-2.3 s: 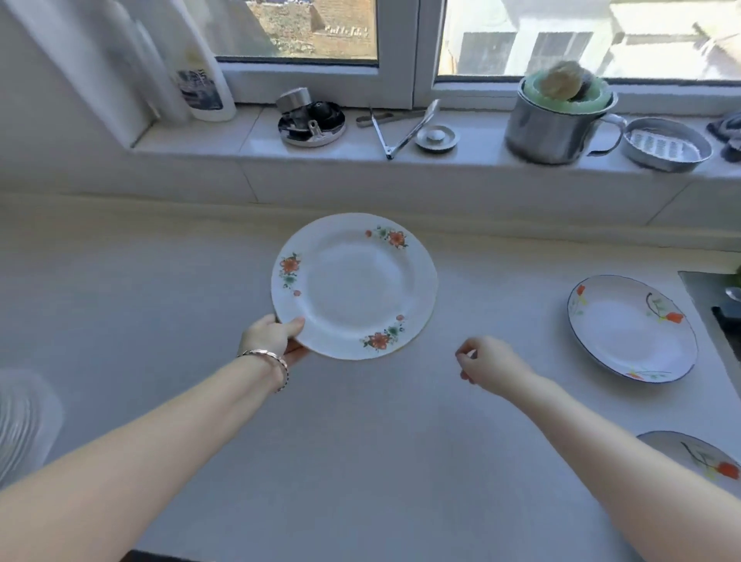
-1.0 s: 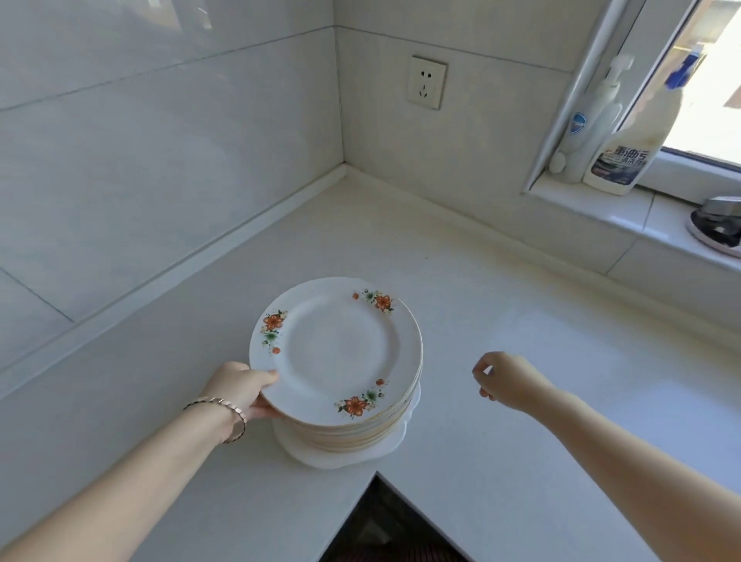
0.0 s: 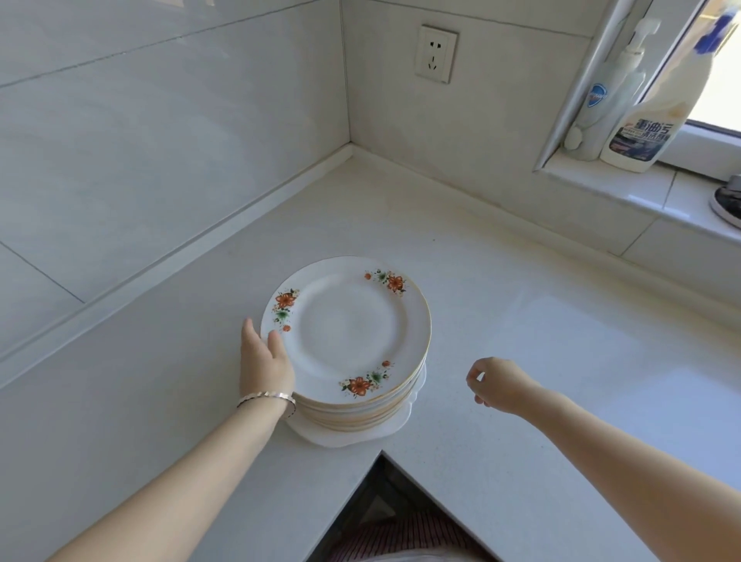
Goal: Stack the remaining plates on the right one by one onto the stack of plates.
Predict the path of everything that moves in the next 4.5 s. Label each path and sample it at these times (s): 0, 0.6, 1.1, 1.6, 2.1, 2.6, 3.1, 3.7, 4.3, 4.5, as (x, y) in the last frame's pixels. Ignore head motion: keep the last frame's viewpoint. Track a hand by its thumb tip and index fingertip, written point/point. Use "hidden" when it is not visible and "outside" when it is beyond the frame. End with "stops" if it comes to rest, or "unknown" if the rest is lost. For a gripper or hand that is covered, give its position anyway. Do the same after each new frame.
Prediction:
blue-rimmed plate with orange tulips: hidden hidden hidden hidden outside (630, 367) (357, 319) (342, 319) stops
left hand: (270, 329)/(249, 318) (607, 413)/(605, 427) outside outside outside (424, 290)/(434, 309) (256, 302)/(267, 315) (245, 303)/(257, 312) (533, 340)/(545, 355) (672, 407)/(686, 425)
right hand: (474, 376)/(469, 385) (701, 478)/(680, 479) outside outside outside (669, 370)/(641, 388) (428, 297)/(433, 321) (408, 300)/(418, 297) (647, 423)/(650, 445) outside

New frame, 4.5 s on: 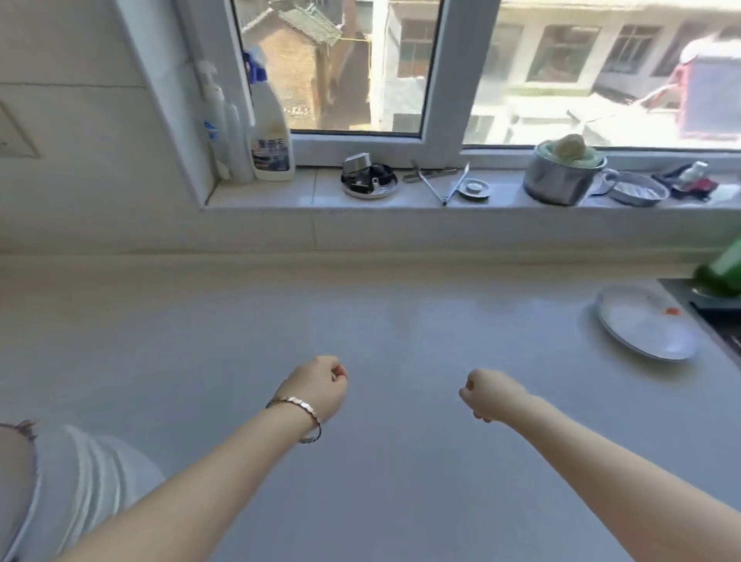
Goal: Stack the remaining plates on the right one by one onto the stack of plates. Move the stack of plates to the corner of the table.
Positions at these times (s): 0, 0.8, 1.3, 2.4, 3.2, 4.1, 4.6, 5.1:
white gold-rimmed plate with orange flower clusters: (29, 498) (29, 498) (29, 498) (29, 498) (29, 498) (29, 498) (39, 524) (37, 508)
blue-rimmed plate with orange tulips: (646, 322) (645, 320) (605, 296) outside outside outside outside outside
stack of white plates with scalloped bottom plate: (81, 492) (81, 492) (81, 492) (81, 492) (81, 492) (81, 492) outside outside
left hand: (336, 375)/(348, 383) (623, 336)/(625, 346) (583, 318)/(593, 315) outside outside outside outside outside
right hand: (470, 391)/(475, 405) (725, 380)/(714, 389) (695, 357)/(683, 364) (272, 435)/(275, 441) (198, 410)/(199, 421) (169, 462)/(169, 475) (155, 519)/(157, 518) (159, 503)/(142, 506)

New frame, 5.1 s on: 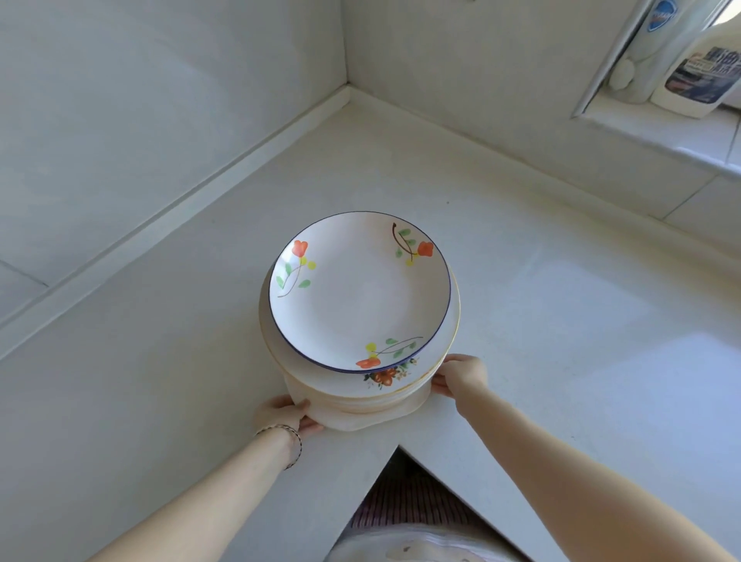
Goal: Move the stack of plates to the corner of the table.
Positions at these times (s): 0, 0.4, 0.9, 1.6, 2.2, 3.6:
white gold-rimmed plate with orange flower clusters: (360, 314) (367, 249) (370, 151) (364, 115) (357, 93) (358, 85)
blue-rimmed plate with orange tulips: hidden hidden (369, 132) (364, 97) (357, 76) (354, 69)
blue-rimmed plate with orange tulips: (360, 291) (368, 224) (368, 124) (364, 87) (357, 66) (355, 60)
stack of white plates with scalloped bottom plate: (359, 379) (367, 306) (369, 201) (363, 165) (358, 147) (357, 135)
left hand: (310, 409)/(306, 400) (328, 335)/(329, 330) (345, 238)/(346, 230) (348, 206)/(349, 200) (351, 187)/(346, 189) (317, 43)/(316, 63)
right hand: (437, 373)/(433, 369) (437, 302)/(431, 300) (426, 205)/(423, 198) (408, 190)/(405, 190) (400, 164)/(405, 171) (397, 34)/(395, 56)

